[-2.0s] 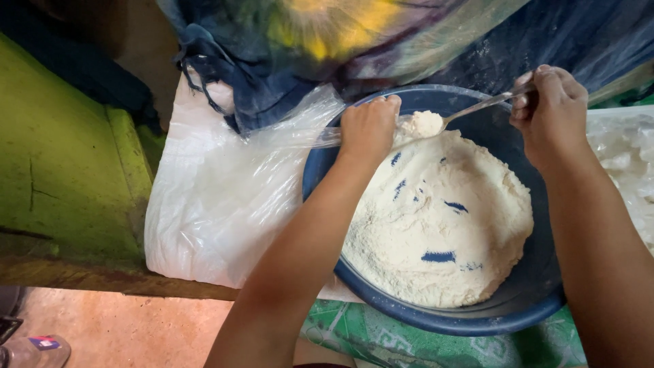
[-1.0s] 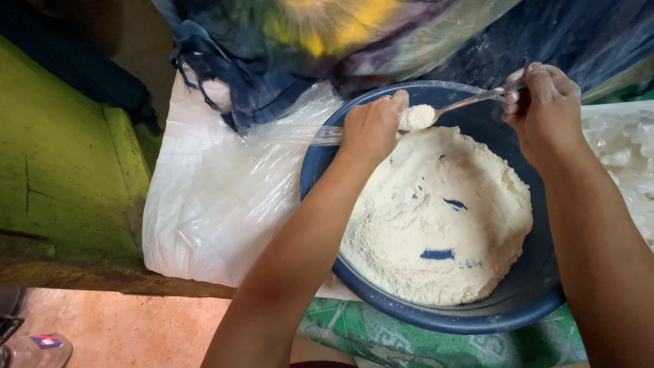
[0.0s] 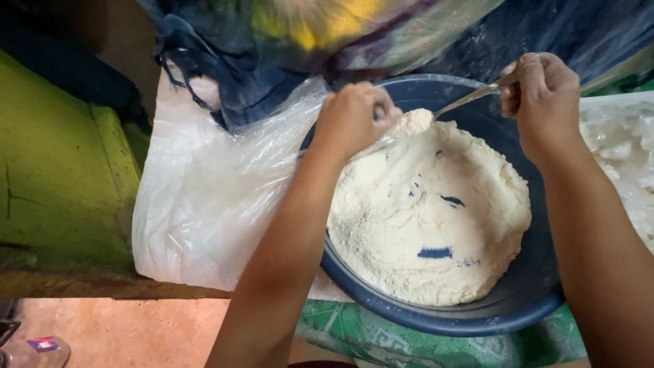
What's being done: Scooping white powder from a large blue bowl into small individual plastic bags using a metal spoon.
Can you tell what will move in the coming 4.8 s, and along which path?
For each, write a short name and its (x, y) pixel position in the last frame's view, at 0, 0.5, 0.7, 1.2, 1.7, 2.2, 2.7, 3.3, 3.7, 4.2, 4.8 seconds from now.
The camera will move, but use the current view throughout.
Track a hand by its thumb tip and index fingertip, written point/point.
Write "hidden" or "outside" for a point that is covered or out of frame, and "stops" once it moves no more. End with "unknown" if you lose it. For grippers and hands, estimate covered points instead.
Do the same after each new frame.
metal spoon: (466, 99) (465, 100) (473, 96) (467, 92) (470, 86) (457, 87) (466, 90) (465, 92) (456, 93) (473, 87) (481, 83)
small clear plastic bag: (388, 133) (388, 129) (388, 126) (387, 124) (399, 124) (398, 127) (397, 121) (397, 120) (395, 124) (399, 121) (400, 125)
left hand: (396, 116)/(390, 122) (389, 117)/(397, 115) (388, 112)/(394, 115) (398, 106)/(398, 112) (410, 111)/(410, 117) (405, 114)/(409, 118) (392, 122)/(408, 111) (394, 115)/(406, 106) (398, 114)/(405, 109) (396, 113)/(402, 107) (407, 114)/(405, 109)
right hand: (528, 53)/(514, 71) (524, 53)/(506, 73) (539, 47)/(520, 68) (538, 47)/(517, 65) (530, 28)/(512, 52) (502, 31)/(488, 51) (523, 46)/(503, 66) (526, 43)/(507, 64) (508, 53)/(490, 68) (534, 38)/(511, 61) (544, 36)/(528, 49)

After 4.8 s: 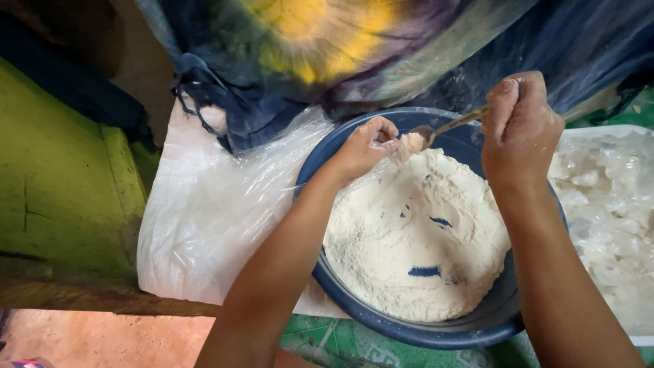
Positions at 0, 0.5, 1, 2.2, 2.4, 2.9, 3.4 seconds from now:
metal spoon: (461, 121) (467, 114) (455, 184) (485, 109) (480, 114) (471, 117) (468, 141)
small clear plastic bag: (392, 153) (388, 155) (410, 130) (398, 141) (401, 143) (399, 147) (385, 147)
left hand: (398, 144)/(396, 139) (394, 139)/(393, 135) (420, 105)/(411, 103) (402, 122)/(405, 112) (409, 124)/(411, 116) (412, 129)/(413, 117) (374, 131)/(386, 112)
right hand: (511, 85)/(500, 94) (532, 77)/(520, 87) (478, 125)/(473, 145) (574, 74)/(550, 87) (560, 73)/(537, 88) (535, 79)/(519, 90) (515, 95)/(505, 109)

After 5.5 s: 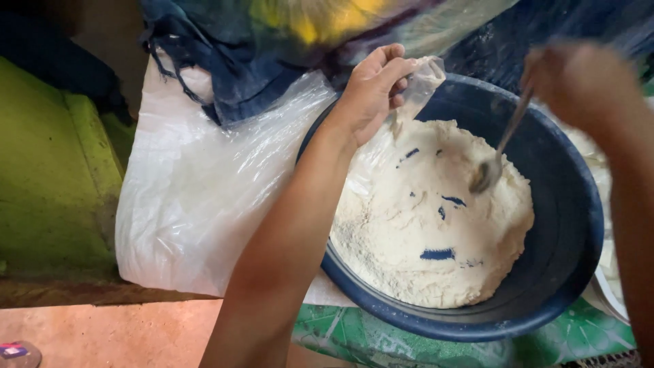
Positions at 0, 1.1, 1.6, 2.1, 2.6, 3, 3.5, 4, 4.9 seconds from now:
metal spoon: (509, 130) (472, 194) stops
small clear plastic bag: (405, 107) (455, 83) (418, 122) (444, 78) (428, 111) (430, 96) (434, 100) (438, 91) hidden
left hand: (416, 64)/(403, 55) (469, 107)/(464, 102) (419, 133)/(415, 121) (424, 70)/(430, 66) (433, 104)/(432, 94) (442, 88)/(443, 88) (445, 88)/(443, 94) (441, 88)/(439, 88) (360, 57)/(358, 52)

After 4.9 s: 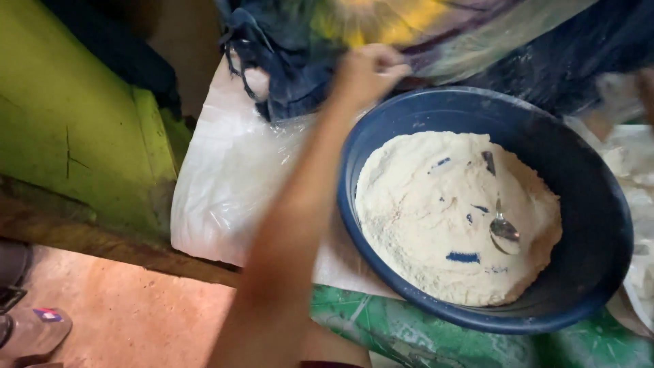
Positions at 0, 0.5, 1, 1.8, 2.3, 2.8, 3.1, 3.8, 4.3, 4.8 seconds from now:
metal spoon: (497, 202) (497, 202) (497, 202) (497, 202) (496, 203) (509, 178) (521, 129) (535, 108) (514, 98) (519, 52)
small clear plastic bag: hidden (322, 107) (377, 91) (422, 107) (440, 110) (427, 105) (427, 106) (427, 117) (429, 122) (421, 106)
left hand: (401, 72)/(399, 68) (312, 115)/(318, 118) (350, 96)/(350, 98) (413, 130)/(426, 92) (435, 122)/(435, 109) (427, 120)/(417, 106) (426, 123)/(416, 109) (419, 129)/(412, 120) (412, 132)/(417, 127) (431, 113)/(410, 115)
right hand: (622, 72)/(628, 81) (598, 105)/(610, 97) (476, 104)/(466, 97) (432, 126)/(420, 117) (490, 156)/(493, 149) (504, 127)/(495, 141) (565, 82)/(551, 102) (623, 72)/(589, 89) (595, 56)/(572, 75) (586, 15)/(572, 23)

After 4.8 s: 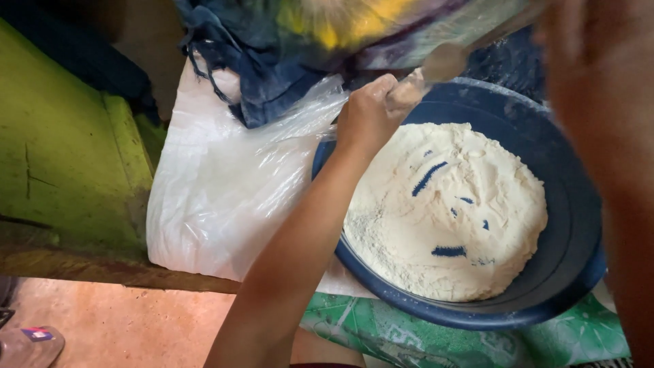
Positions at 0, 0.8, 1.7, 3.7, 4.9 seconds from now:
metal spoon: (490, 37) (480, 111) (497, 45) (490, 193) (490, 193)
small clear plastic bag: (399, 97) (405, 95) (402, 99) (456, 78) (427, 141)
left hand: (409, 104)/(387, 107) (414, 102)/(396, 103) (422, 108)/(390, 111) (444, 107)/(446, 112) (426, 116)/(430, 110)
right hand: outside/(544, 2) (526, 83)/(512, 101) (582, 12)/(567, 30) (546, 13)/outside (434, 112)/(431, 113)

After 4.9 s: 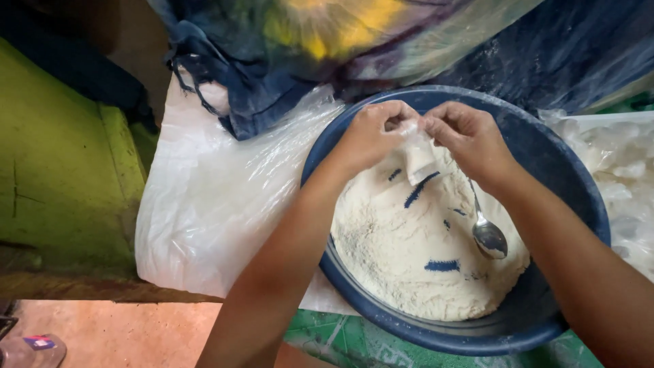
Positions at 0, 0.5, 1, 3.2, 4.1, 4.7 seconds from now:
small clear plastic bag: (417, 151) (419, 119) (428, 113) hidden hidden hidden
small clear plastic bag: hidden hidden hidden (306, 107) (362, 104) (351, 90)
left hand: (415, 126)/(419, 120) (418, 114)/(421, 106) (431, 122)/(432, 126) (299, 117)/(295, 113) (311, 59)/(320, 57) (300, 74)/(316, 61)
right hand: (424, 121)/(421, 123) (410, 127)/(425, 127) (442, 108)/(446, 112) unknown

